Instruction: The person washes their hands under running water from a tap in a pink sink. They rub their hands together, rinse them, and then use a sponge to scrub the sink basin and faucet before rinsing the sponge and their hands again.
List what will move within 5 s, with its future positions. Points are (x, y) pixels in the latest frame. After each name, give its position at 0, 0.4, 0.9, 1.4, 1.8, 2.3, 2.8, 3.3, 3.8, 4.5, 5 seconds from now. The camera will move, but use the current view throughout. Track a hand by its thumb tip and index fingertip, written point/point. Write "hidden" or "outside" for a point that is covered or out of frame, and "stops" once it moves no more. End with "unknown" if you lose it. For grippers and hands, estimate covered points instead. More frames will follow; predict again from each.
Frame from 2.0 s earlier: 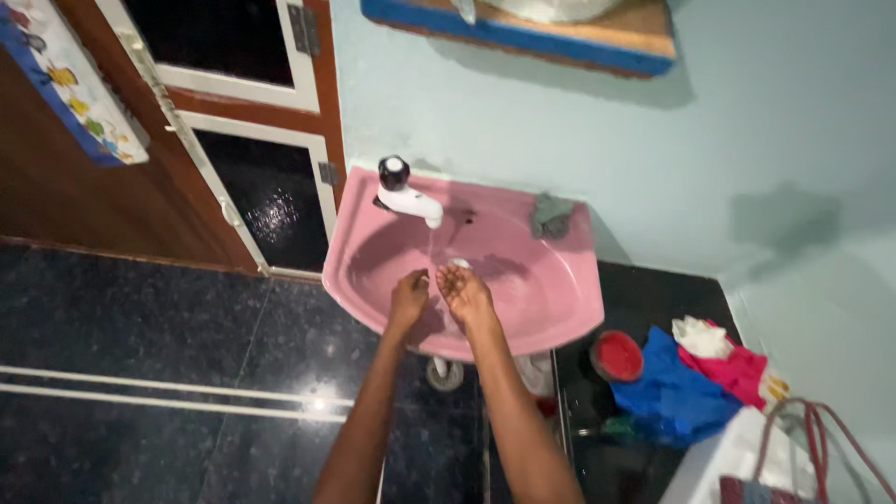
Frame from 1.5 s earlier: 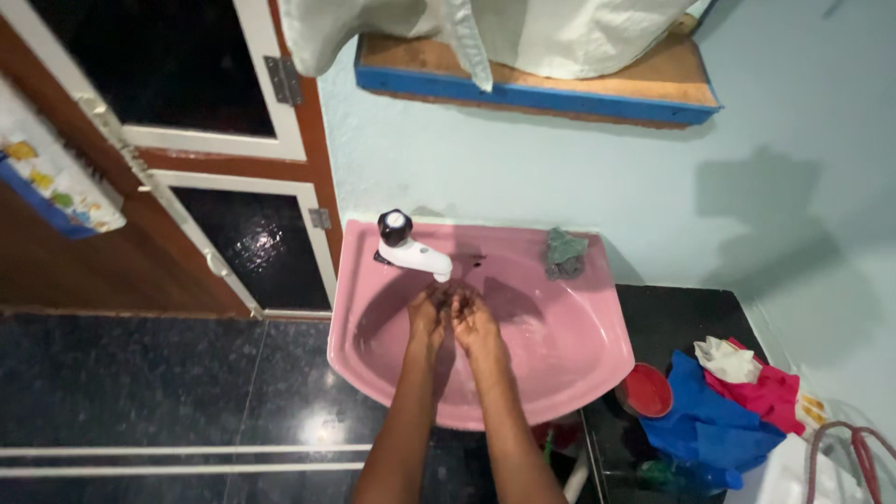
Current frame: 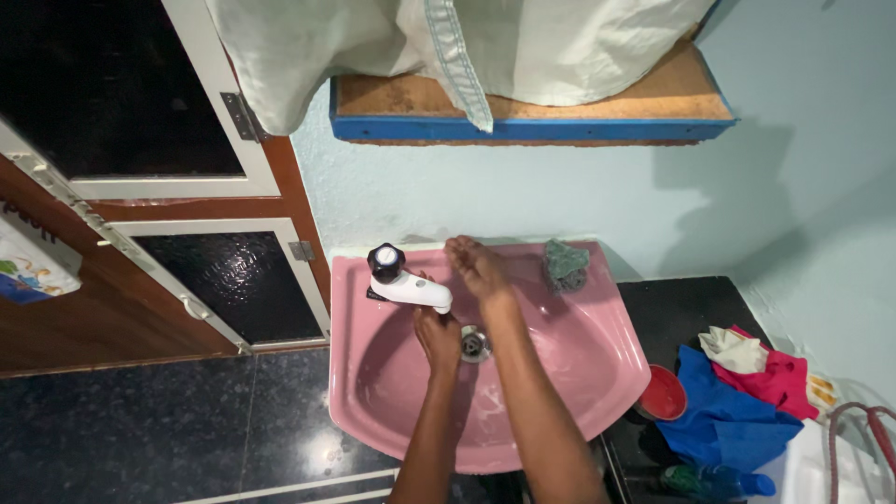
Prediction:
left hand: (443, 311)/(428, 277) (443, 313)/(430, 278) (418, 321)/(427, 309) (376, 303)/(367, 277) (366, 303)/(370, 292) (355, 341)/(370, 332) (398, 359)/(403, 358) (376, 416)/(390, 381) (361, 392)/(381, 348) (379, 392)/(383, 347) (427, 430)/(411, 432)
right hand: (463, 241)/(459, 246) (477, 263)/(473, 267) (447, 288)/(442, 291) (404, 295)/(400, 293) (387, 298)/(377, 304) (381, 337)/(369, 344) (409, 388)/(406, 393) (460, 308)/(446, 309) (432, 286)/(426, 287) (396, 398)/(389, 404) (502, 437)/(486, 427)

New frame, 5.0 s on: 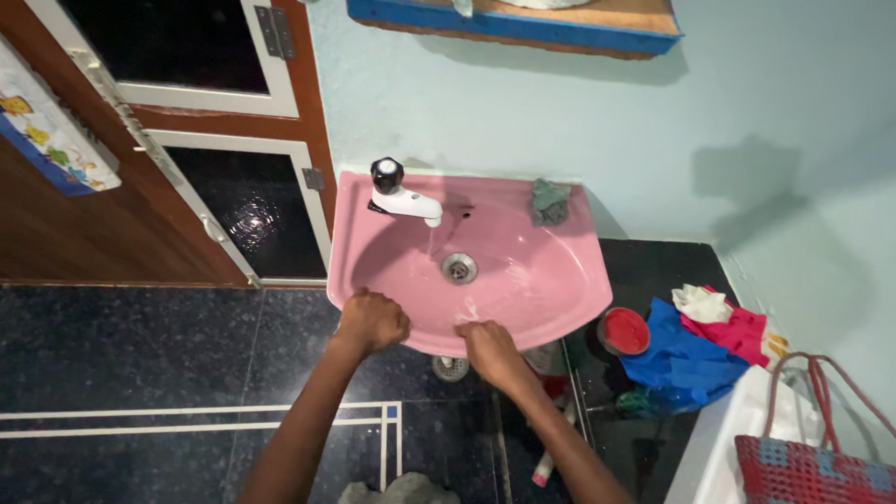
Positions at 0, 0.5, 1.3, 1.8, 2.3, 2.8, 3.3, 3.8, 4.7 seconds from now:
left hand: (403, 321)/(389, 326) (441, 329)/(433, 330) (411, 234)/(424, 230) (411, 238)/(417, 234) (407, 275)/(403, 290) (471, 330)/(455, 341) (511, 330)/(505, 320) (431, 249)/(439, 251) (399, 223)/(406, 211)
right hand: (469, 335)/(457, 329) (474, 328)/(472, 325) (444, 224)/(436, 219) (439, 230)/(427, 229) (412, 279)/(402, 291) (491, 320)/(486, 320) (526, 325)/(527, 317) (471, 257)/(458, 254) (445, 226)/(432, 220)

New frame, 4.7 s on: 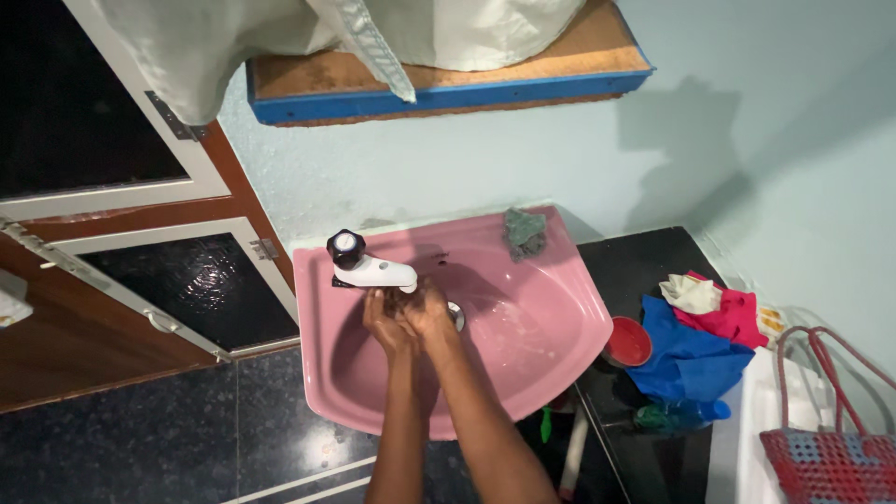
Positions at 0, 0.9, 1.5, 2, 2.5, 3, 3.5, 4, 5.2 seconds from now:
green scrubbing sponge: (525, 234) (525, 234) (525, 234) (533, 241) (514, 243) (506, 245) (502, 253) (481, 278) (379, 329)
left hand: (378, 293)/(382, 278) (365, 243)/(348, 231) (443, 274)/(446, 260) (538, 266)/(531, 249) (533, 268)/(527, 235) (528, 263)/(511, 231) (525, 266)/(505, 239) (503, 288)/(474, 269) (403, 338)/(388, 326)
right hand: (425, 274)/(411, 272) (450, 246)/(446, 244) (480, 195)/(478, 194) (462, 193)/(474, 203) (502, 186)/(506, 204) (549, 192)/(538, 199) (536, 269)/(521, 272) (526, 278)/(513, 276) (401, 278)/(390, 281)

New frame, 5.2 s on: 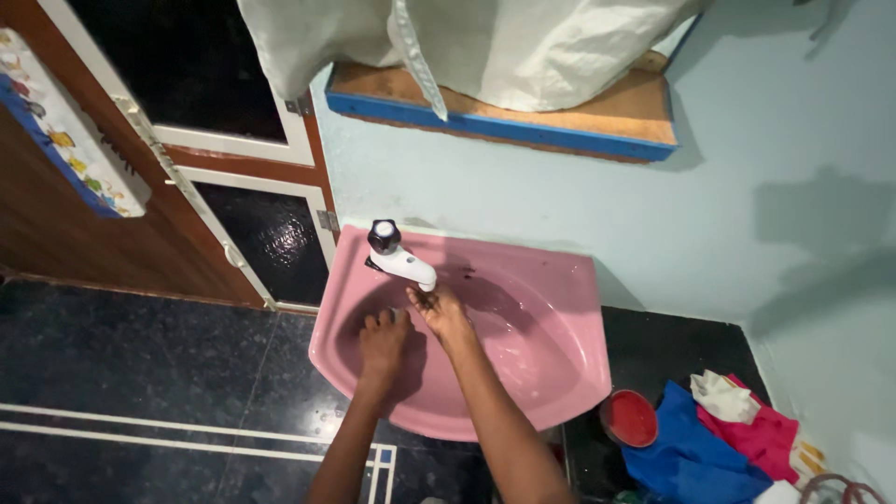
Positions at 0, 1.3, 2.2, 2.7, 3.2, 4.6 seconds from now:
green scrubbing sponge: (393, 316) (406, 331) stops
left hand: (410, 332)/(402, 316) (398, 251)/(398, 227) (409, 248)/(408, 221) (494, 301)/(508, 268) (555, 318)/(576, 290) (611, 376)/(628, 352)
right hand: (431, 279)/(420, 279) (447, 271)/(440, 266) (455, 275)/(449, 268) (556, 231)/(560, 244) (558, 262)/(559, 273) (644, 335)/(614, 335)

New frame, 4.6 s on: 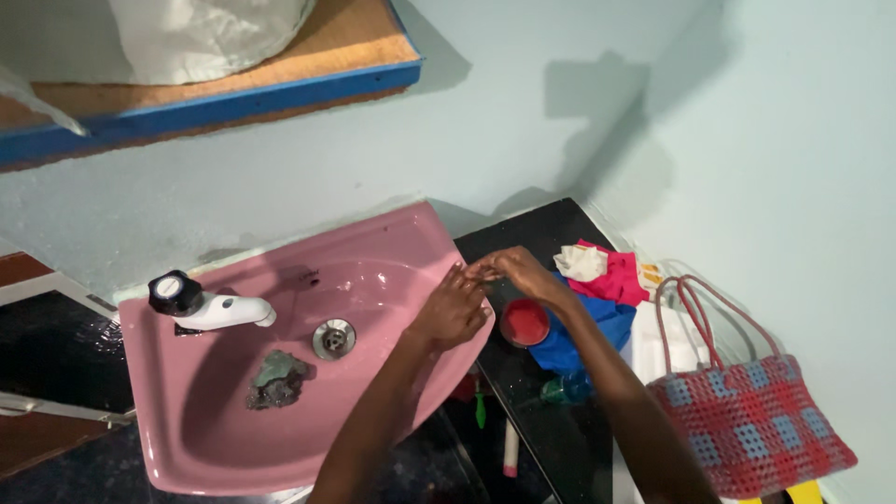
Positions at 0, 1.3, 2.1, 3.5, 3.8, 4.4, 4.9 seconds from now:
left hand: (486, 309)/(490, 280) (420, 415)/(419, 366) (388, 446)/(363, 432) (232, 363)/(221, 339) (185, 326)/(167, 302) (193, 297)/(185, 281) (199, 295)/(172, 281)
right hand: (495, 257)/(474, 270) (443, 402)/(435, 366) (380, 427)/(384, 416) (314, 310)/(306, 310) (314, 305)/(307, 308) (299, 307)/(288, 308) (296, 309)/(285, 315)

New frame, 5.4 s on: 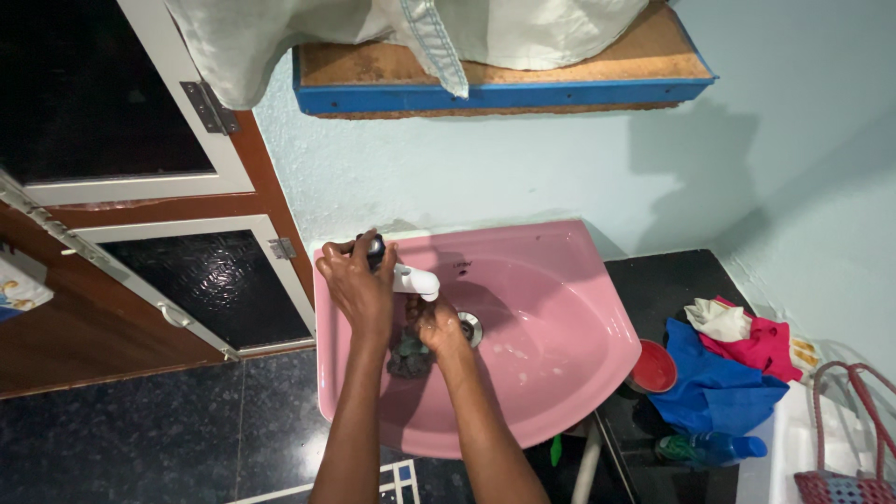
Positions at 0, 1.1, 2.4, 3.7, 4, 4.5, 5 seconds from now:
green scrubbing sponge: (410, 356) (410, 356) (410, 356) (410, 356) (410, 356) (410, 356) (440, 345)
left hand: (394, 251)/(371, 234) (508, 413)/(497, 414) (510, 382)/(500, 360) (472, 398)/(471, 391) (435, 407)/(417, 409) (448, 404)/(435, 395) (417, 348)/(417, 320)
right hand: (429, 285)/(418, 289) (500, 334)/(513, 353) (531, 384)/(537, 390) (531, 374)/(541, 377) (535, 374)/(545, 377) (520, 372)/(520, 372) (460, 366)/(441, 352)

